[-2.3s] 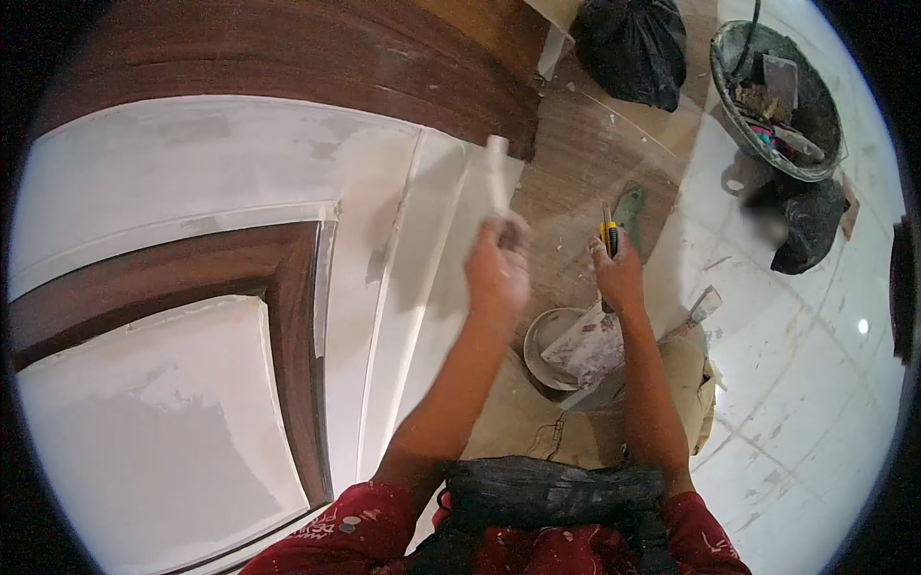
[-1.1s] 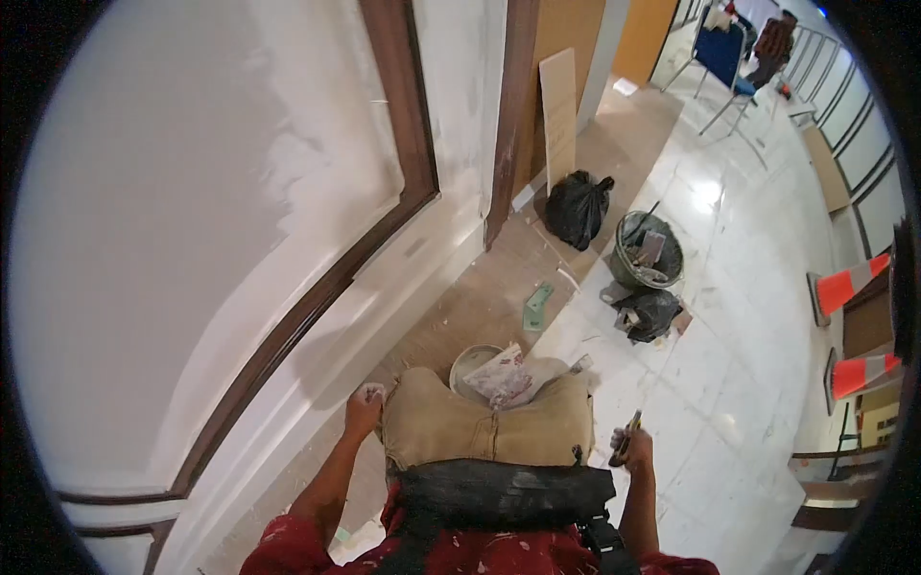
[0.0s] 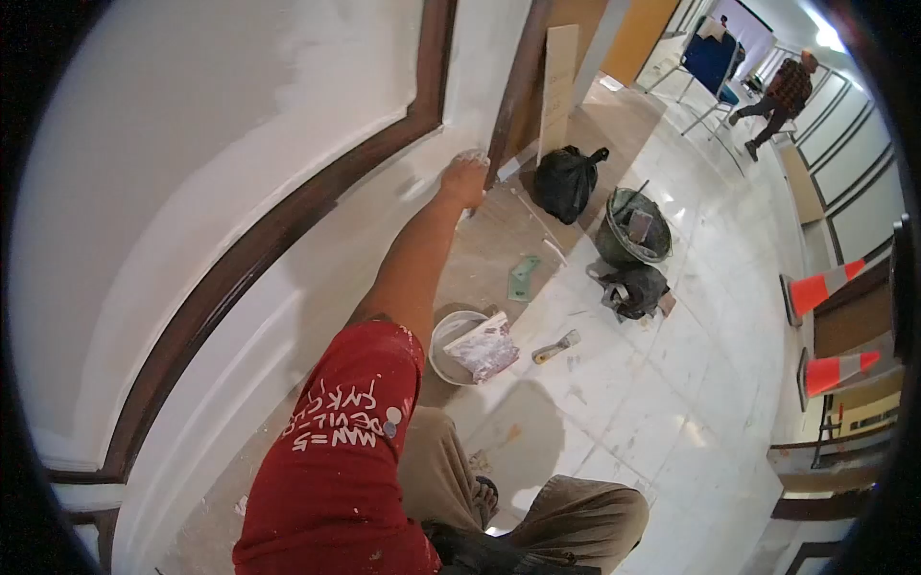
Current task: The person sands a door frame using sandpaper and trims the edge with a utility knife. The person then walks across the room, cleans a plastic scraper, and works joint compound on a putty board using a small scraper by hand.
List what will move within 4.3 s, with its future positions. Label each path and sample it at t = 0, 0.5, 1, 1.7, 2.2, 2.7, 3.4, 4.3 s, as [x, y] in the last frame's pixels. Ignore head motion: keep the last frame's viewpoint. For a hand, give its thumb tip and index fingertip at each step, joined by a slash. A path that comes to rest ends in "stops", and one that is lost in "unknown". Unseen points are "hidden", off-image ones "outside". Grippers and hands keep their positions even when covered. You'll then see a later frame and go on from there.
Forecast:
yellow and black utility knife: hidden hidden hidden hidden hidden [585, 395] [550, 394] [593, 414]
round bowl of joint compound: [462, 346] [462, 346] [462, 346] [462, 346] [462, 346] [462, 346] [462, 346] [511, 317]
plaster-stained putty board: [484, 348] [484, 348] [484, 348] [484, 348] [484, 348] [484, 348] [484, 348] [524, 322]
green plastic scraper: [414, 445] [414, 445] [414, 445] [414, 445] [414, 445] [414, 445] [455, 392] [515, 329]
left hand: [484, 188]/[486, 162] [450, 218]/[447, 185] [435, 358]/[428, 353] [422, 374]/[407, 369] [437, 369]/[431, 371] [412, 463]/[402, 430] [444, 376]/[435, 387] [469, 329]/[466, 334]
right hand: [532, 480]/[524, 481] [522, 491]/[513, 492] outside outside [657, 525]/[652, 530] [568, 375]/[566, 369] [546, 347]/[557, 356] [566, 348]/[566, 350]

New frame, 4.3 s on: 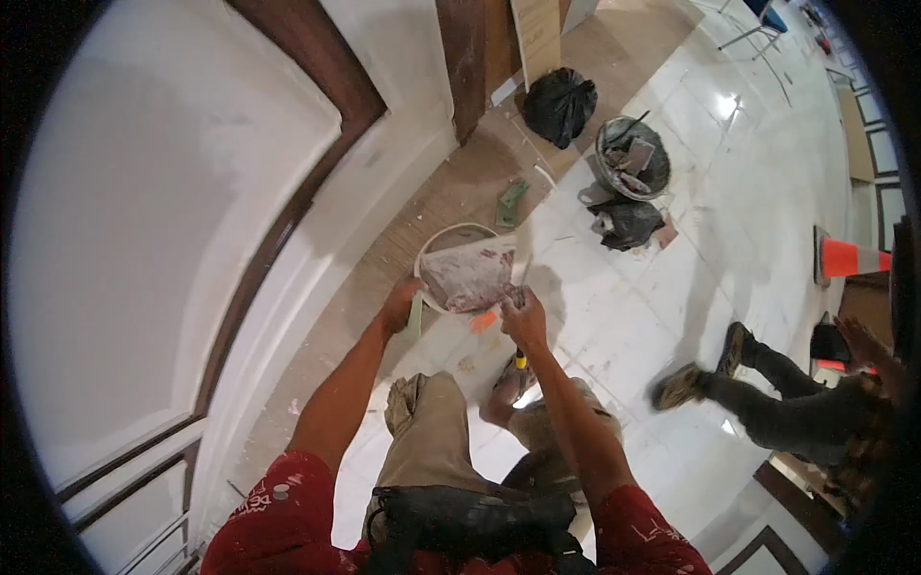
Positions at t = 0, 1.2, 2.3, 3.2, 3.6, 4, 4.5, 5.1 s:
round bowl of joint compound: [463, 267] [875, 329] hidden hidden hidden hidden hidden hidden
plaster-stained putty board: [472, 273] [876, 322] hidden hidden hidden hidden hidden hidden
left hand: [423, 283]/[427, 282] [873, 370]/[846, 354] unknown

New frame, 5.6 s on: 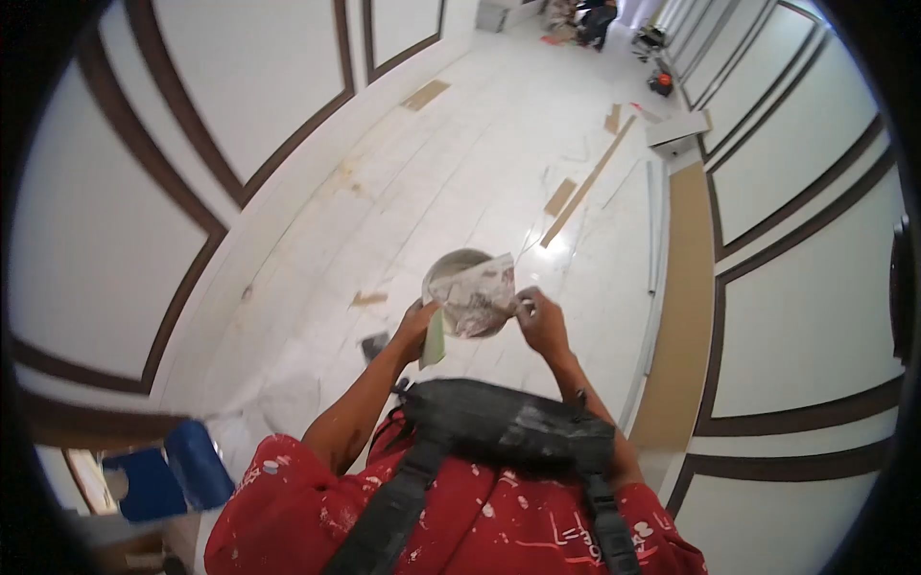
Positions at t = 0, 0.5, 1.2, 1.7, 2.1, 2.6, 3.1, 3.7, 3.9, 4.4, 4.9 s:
round bowl of joint compound: [465, 290] [570, 167] [608, 145] [601, 84] [596, 53] [577, 32] [562, 18] [535, 9] [521, 1] outside outside
plaster-stained putty board: [476, 292] [571, 178] hidden hidden [599, 56] [579, 34] [564, 19] [537, 13] [524, 5] outside [503, 0]
green plastic scraper: [433, 339] [552, 178] [534, 81] [527, 54] [540, 8] outside outside outside outside stops
left hand: [440, 301]/[448, 305] [565, 154]/[559, 158] [504, 87]/[519, 102] [525, 48]/[525, 53] [541, 7]/[536, 8] outside outside outside outside stops
right hand: [513, 306]/[519, 299] [602, 176]/[598, 184] [608, 145]/[604, 147] [617, 113]/[617, 118] [601, 47]/[603, 51] [600, 68]/[598, 68] [568, 11]/[569, 14] [539, 4]/[538, 5] outside outside outside

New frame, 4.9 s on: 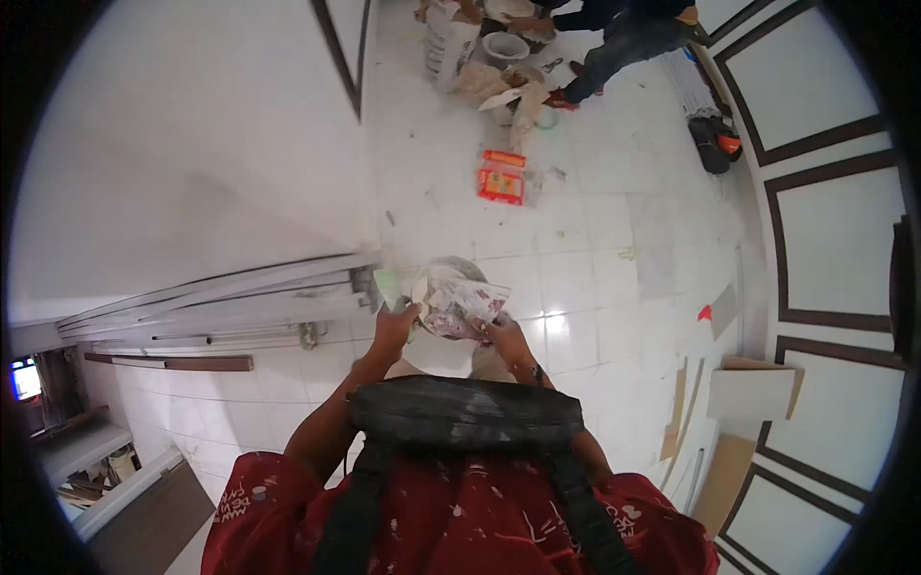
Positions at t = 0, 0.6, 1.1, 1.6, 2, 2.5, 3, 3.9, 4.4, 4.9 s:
round bowl of joint compound: [450, 295] [337, 294] [320, 358] [308, 318] stops
plaster-stained putty board: [463, 305] [485, 289] [413, 280] [308, 278] [293, 303] [301, 359] stops
green plastic scraper: [387, 289] [294, 317] [300, 381] [289, 338] [255, 323] [257, 363] [266, 368] [231, 368] stops
small narrow metal scraper: hidden hidden [251, 331] [251, 331] [251, 331] [251, 331] [259, 328] [235, 353] stops
left hand: [418, 306]/[413, 300] [317, 315]/[318, 317] [310, 367]/[313, 371] [297, 338]/[302, 340] [266, 325]/[269, 324] [258, 365]/[257, 360] [266, 370]/[266, 365] [234, 369]/[227, 362] [242, 372]/[233, 363] [234, 373]/[232, 368]
right hand: [477, 321]/[477, 317] [468, 310]/[473, 302] [399, 288]/[402, 278] [311, 284]/[311, 285] [289, 311]/[290, 308] [256, 331]/[254, 327] [263, 329]/[256, 326] [236, 353]/[240, 357] stops

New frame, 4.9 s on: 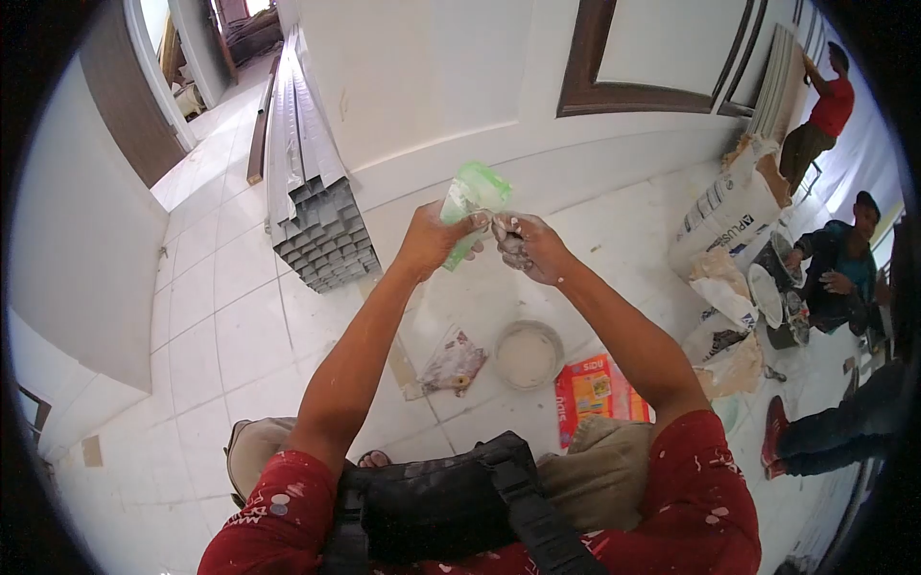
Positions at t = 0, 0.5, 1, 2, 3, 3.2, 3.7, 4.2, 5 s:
green plastic scraper: [472, 211] [471, 206] [483, 214] [492, 246] [481, 206] [450, 219] [462, 233] [457, 228] [462, 236]
small narrow metal scraper: [494, 220] [513, 206] [505, 227] [570, 187] [545, 206] [521, 236] [483, 259] [481, 274] [491, 236]
left hand: [485, 216]/[480, 213] [481, 221]/[481, 204] [478, 240]/[491, 212] [470, 250]/[486, 236] [459, 203]/[458, 197] [447, 179]/[458, 179] [464, 190]/[474, 186] [460, 188]/[470, 180] [461, 187]/[475, 189]
right hand: [503, 219]/[507, 235] [533, 213]/[535, 235] [515, 229]/[522, 244] [585, 187]/[591, 210] [566, 210]/[571, 226] [539, 239]/[548, 255] [500, 253]/[508, 270] [499, 271]/[506, 288] [509, 229]/[515, 244]

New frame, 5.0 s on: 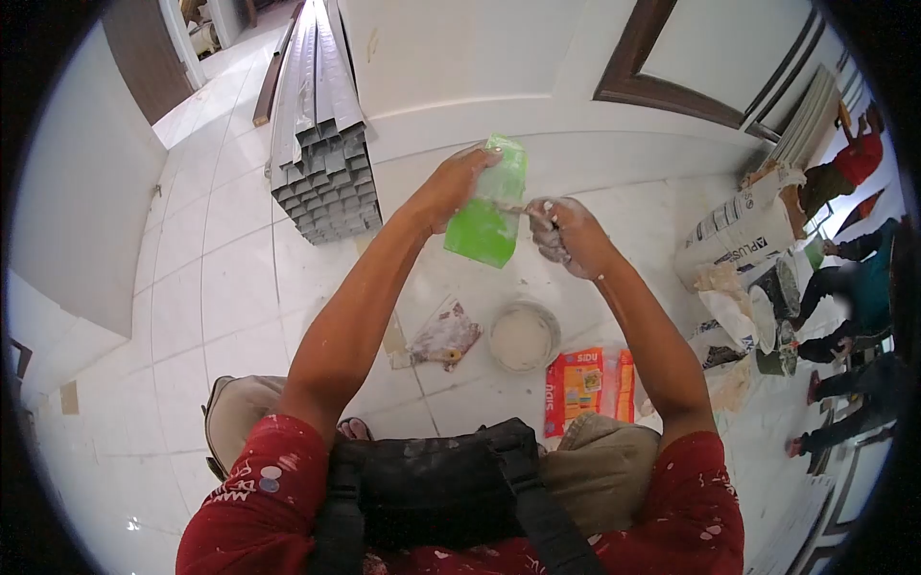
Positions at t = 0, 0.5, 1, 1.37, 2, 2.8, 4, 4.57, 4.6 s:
green plastic scraper: [488, 204] [489, 210] [498, 213] [485, 200] [465, 156] [533, 180] [528, 210] [521, 203] [519, 202]
small narrow metal scraper: [517, 210] [503, 227] [528, 185] [566, 174] [513, 206] hidden [546, 217] [607, 177] [604, 179]
left hand: [496, 151]/[508, 156] [501, 153]/[508, 167] [505, 162]/[515, 170] [475, 139]/[497, 155] [417, 97]/[436, 85] [515, 231]/[526, 205] [537, 219]/[542, 210] [522, 214]/[529, 203] [520, 212]/[527, 201]
right hand: [540, 206]/[544, 223] [530, 219]/[536, 235] [550, 190]/[553, 209] [581, 185]/[582, 206] [534, 215]/[526, 238] [583, 210]/[567, 206] [568, 222]/[566, 234] [615, 183]/[616, 207] [617, 183]/[619, 209]

